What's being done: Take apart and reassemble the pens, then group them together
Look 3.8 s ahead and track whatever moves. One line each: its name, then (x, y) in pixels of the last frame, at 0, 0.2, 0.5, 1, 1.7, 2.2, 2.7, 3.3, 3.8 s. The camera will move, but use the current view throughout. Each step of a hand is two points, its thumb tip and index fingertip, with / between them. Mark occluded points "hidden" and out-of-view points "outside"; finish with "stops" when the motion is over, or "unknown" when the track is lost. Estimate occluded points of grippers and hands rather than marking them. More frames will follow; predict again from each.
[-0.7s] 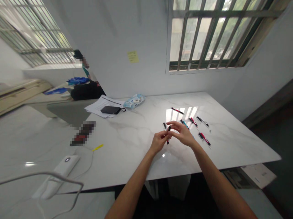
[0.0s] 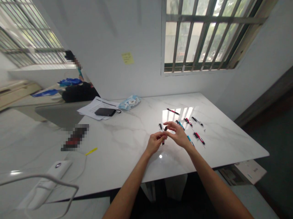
red pen barrel: (164, 139) (164, 139) (165, 139) (164, 138) (163, 137) (163, 138) (160, 134) (150, 131) (151, 130)
black pen grip section: (166, 129) (165, 129) (167, 123) (203, 108) (205, 130) stops
thin pen refill: hidden hidden (165, 130) (165, 128) (164, 128) (165, 128) (172, 127) (175, 138) (212, 132)
left hand: (167, 136)/(166, 139) (167, 136)/(167, 139) (168, 136)/(169, 137) (168, 135)/(168, 136) (166, 133)/(166, 134) (167, 135)/(167, 135) (164, 133)/(165, 134) (158, 129)/(157, 130) (160, 129)/(157, 128)
right hand: (164, 132)/(164, 125) (164, 133)/(164, 125) (166, 125)/(167, 117) (202, 112)/(202, 108) (208, 131)/(207, 128) (169, 134)/(168, 132) (173, 125)/(171, 124) (175, 137)/(174, 135) (215, 131)/(215, 131)

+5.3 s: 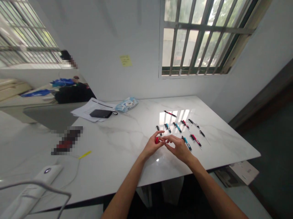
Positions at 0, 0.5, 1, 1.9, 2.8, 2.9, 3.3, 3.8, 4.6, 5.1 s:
red pen barrel: (157, 141) (158, 138) (161, 139) (161, 140) (171, 141) (173, 141) (198, 128) (209, 134) stops
left hand: (167, 141)/(165, 132) (163, 135)/(164, 132) (162, 135)/(163, 133) (162, 135)/(161, 133) (170, 144)/(166, 143) (170, 144)/(167, 143) (168, 141)/(166, 140) (166, 141)/(165, 141) (170, 144)/(166, 141) (173, 149)/(171, 144)
right hand: (166, 144)/(161, 139) (203, 135)/(199, 129) (178, 148)/(174, 144) (204, 134)/(202, 131) (176, 140)/(177, 139) (176, 139)/(176, 138) (200, 134)/(201, 134) (212, 135)/(212, 137) (195, 139)/(194, 136) (174, 148)/(172, 146)

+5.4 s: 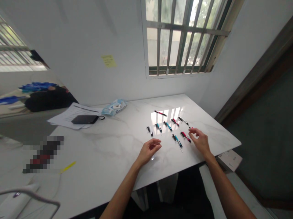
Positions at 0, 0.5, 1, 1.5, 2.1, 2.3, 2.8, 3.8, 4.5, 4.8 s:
red pen barrel: (160, 113) (160, 113) (160, 113) (145, 114) (130, 139) (130, 138) (130, 138) (131, 138) (126, 139) (129, 138)
black pen grip section: hidden hidden hidden (151, 116) (136, 134) (136, 134) (135, 134) (136, 133) (131, 132) (133, 131)
left hand: (161, 146)/(161, 143) (147, 134)/(147, 133) (125, 129)/(126, 130) (129, 133)/(128, 128) (136, 137)/(137, 137) (134, 136)/(135, 140) (134, 136)/(133, 143) (133, 135)/(130, 145) (130, 134)/(125, 144) (131, 134)/(127, 143)
right hand: (189, 133)/(188, 131) (196, 133)/(196, 132) (174, 119)/(174, 118) (152, 116)/(153, 119) (140, 129)/(139, 133) (139, 129)/(137, 131) (137, 131)/(137, 129) (136, 130)/(136, 127) (141, 129)/(140, 124) (158, 135)/(154, 130)

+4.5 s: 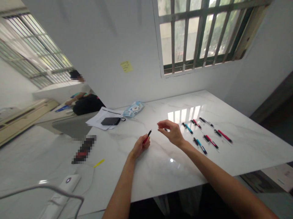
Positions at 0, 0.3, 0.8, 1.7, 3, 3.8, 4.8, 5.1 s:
red pen barrel: (146, 140) (147, 139) (152, 138) (156, 138) (159, 141) (159, 139) (165, 145) (160, 138)
black pen grip section: (150, 133) (151, 132) (152, 128) (157, 129) (158, 132) (177, 123) hidden hidden
thin pen refill: hidden hidden hidden hidden hidden (159, 130) (168, 135) (173, 141)
left hand: (148, 135)/(144, 145) (149, 134)/(147, 144) (153, 135)/(156, 138) (159, 138)/(158, 136) (161, 140)/(161, 138) (160, 139)/(160, 137) (167, 144)/(167, 142) (163, 140)/(164, 141)
right hand: (159, 130)/(158, 125) (177, 136)/(173, 131) (177, 141)/(175, 140) (157, 132)/(155, 124) (159, 135)/(157, 127) (178, 126)/(177, 121) (167, 137)/(166, 137) (173, 138)/(171, 137)

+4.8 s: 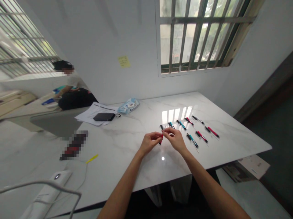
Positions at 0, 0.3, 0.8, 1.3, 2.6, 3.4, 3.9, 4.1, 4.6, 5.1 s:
red pen barrel: (161, 139) (156, 133) (150, 133) (171, 139) (174, 140) (179, 147) (184, 145) (187, 141) (187, 140) (184, 141)
thin pen refill: (164, 130) (169, 135) (178, 148) (183, 145) hidden hidden (187, 148) (187, 148) (187, 148) hidden
left hand: (163, 138)/(163, 137) (160, 135)/(160, 136) (160, 134)/(158, 134) (175, 140)/(174, 140) (178, 140)/(178, 141) (175, 142)/(175, 139) (184, 150)/(181, 149) (182, 150)/(180, 149) (176, 143)/(174, 144) (177, 142)/(176, 140)
right hand: (163, 132)/(163, 132) (169, 133)/(167, 132) (174, 147)/(171, 143) (184, 144)/(182, 140) (185, 148)/(181, 145) (183, 149)/(183, 148) (188, 138)/(188, 136) (192, 138)/(193, 137) (191, 145)/(190, 145) (187, 144)/(189, 149)

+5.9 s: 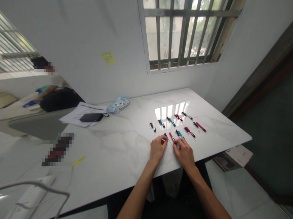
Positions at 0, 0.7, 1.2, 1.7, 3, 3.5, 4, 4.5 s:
black pen grip section: (152, 125) (152, 125) (152, 125) (152, 125) (150, 122) (140, 124) (141, 125) (142, 126)
right hand: (176, 144)/(174, 143) (174, 145)/(173, 145) (175, 146)/(172, 145) (175, 147)/(173, 146) (152, 126)/(146, 118) (148, 124)/(144, 119) (146, 123)/(147, 119) (146, 123)/(146, 121)

